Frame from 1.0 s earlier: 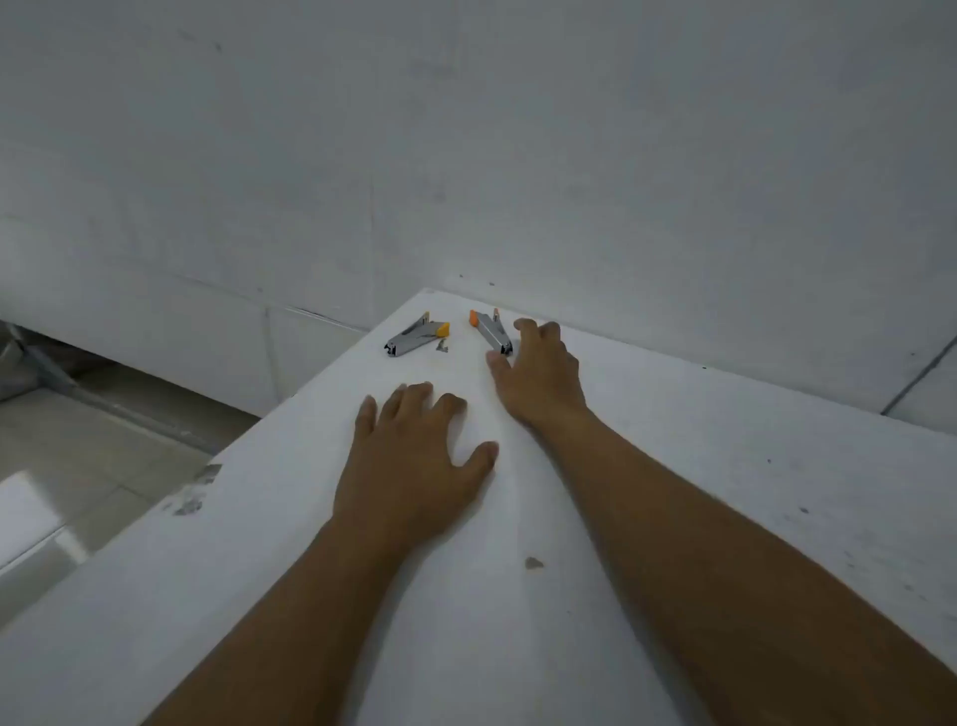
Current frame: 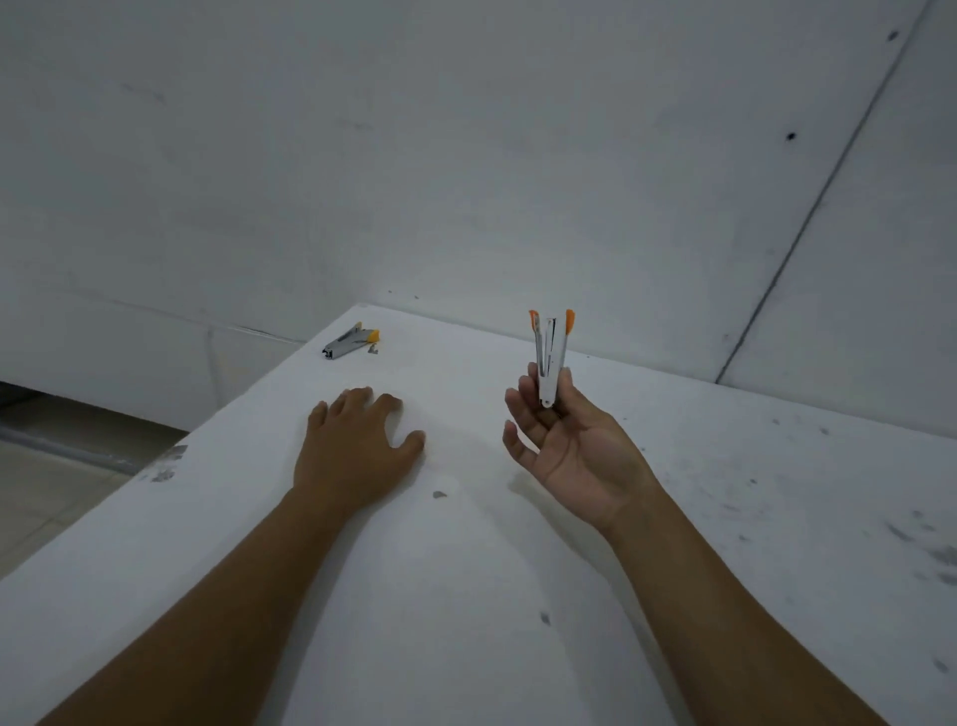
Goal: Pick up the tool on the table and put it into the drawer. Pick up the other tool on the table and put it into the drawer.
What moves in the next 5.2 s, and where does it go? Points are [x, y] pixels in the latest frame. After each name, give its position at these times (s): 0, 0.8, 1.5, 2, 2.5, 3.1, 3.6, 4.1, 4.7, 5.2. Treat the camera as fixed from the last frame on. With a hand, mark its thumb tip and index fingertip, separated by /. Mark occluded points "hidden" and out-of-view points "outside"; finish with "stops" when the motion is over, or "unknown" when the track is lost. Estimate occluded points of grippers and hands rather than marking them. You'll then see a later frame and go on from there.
silver stapler with orange tips: [550, 356] outside outside outside outside stops
silver stapler with yellow tips: [351, 343] [351, 343] [351, 343] [351, 343] [351, 343] [351, 343] [351, 343] [356, 340] [395, 339] [488, 426]
left hand: [419, 432]/[397, 405] outside/[800, 640] outside outside outside [562, 583]/[544, 540] [398, 417]/[377, 381] [343, 349]/[345, 329] [377, 358]/[397, 353] [466, 454]/[504, 452]
right hand: [558, 374]/[525, 372] outside outside outside outside [615, 561]/[604, 503] [443, 444]/[452, 407] [439, 431]/[448, 393] [443, 434]/[451, 398] [515, 505]/[513, 457]

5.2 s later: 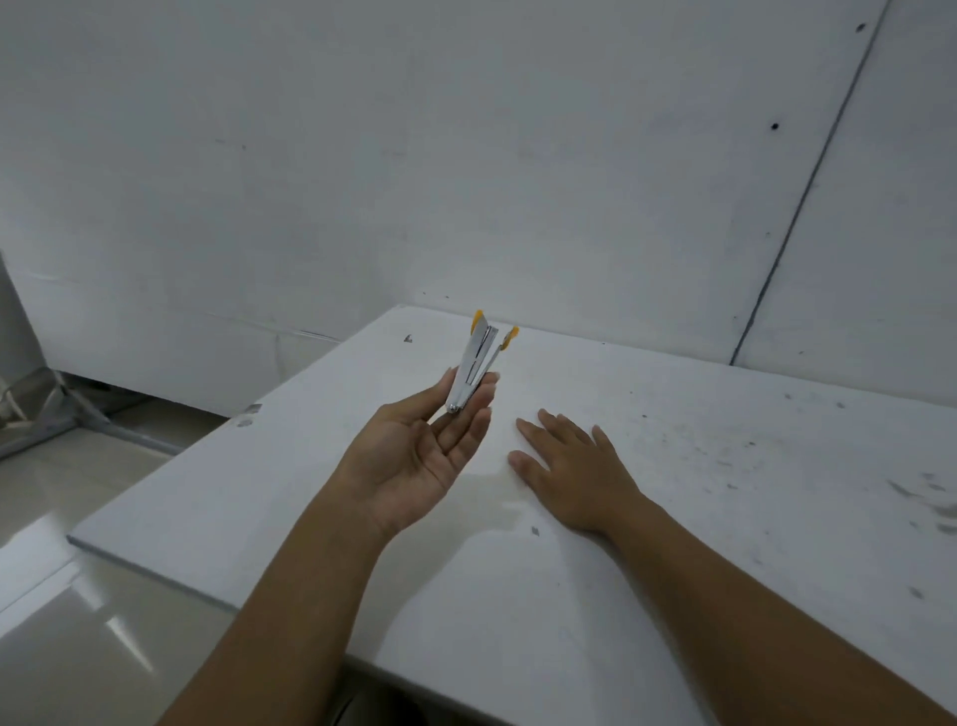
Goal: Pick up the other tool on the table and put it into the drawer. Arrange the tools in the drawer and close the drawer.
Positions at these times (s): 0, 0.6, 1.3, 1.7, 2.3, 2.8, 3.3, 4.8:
silver stapler with yellow tips: [478, 361] [783, 498] outside outside outside outside stops
left hand: [460, 380]/[493, 382] [736, 513]/[719, 487] outside outside outside outside outside outside
right hand: [518, 450]/[522, 417] [723, 570]/[719, 510] outside outside outside outside outside outside

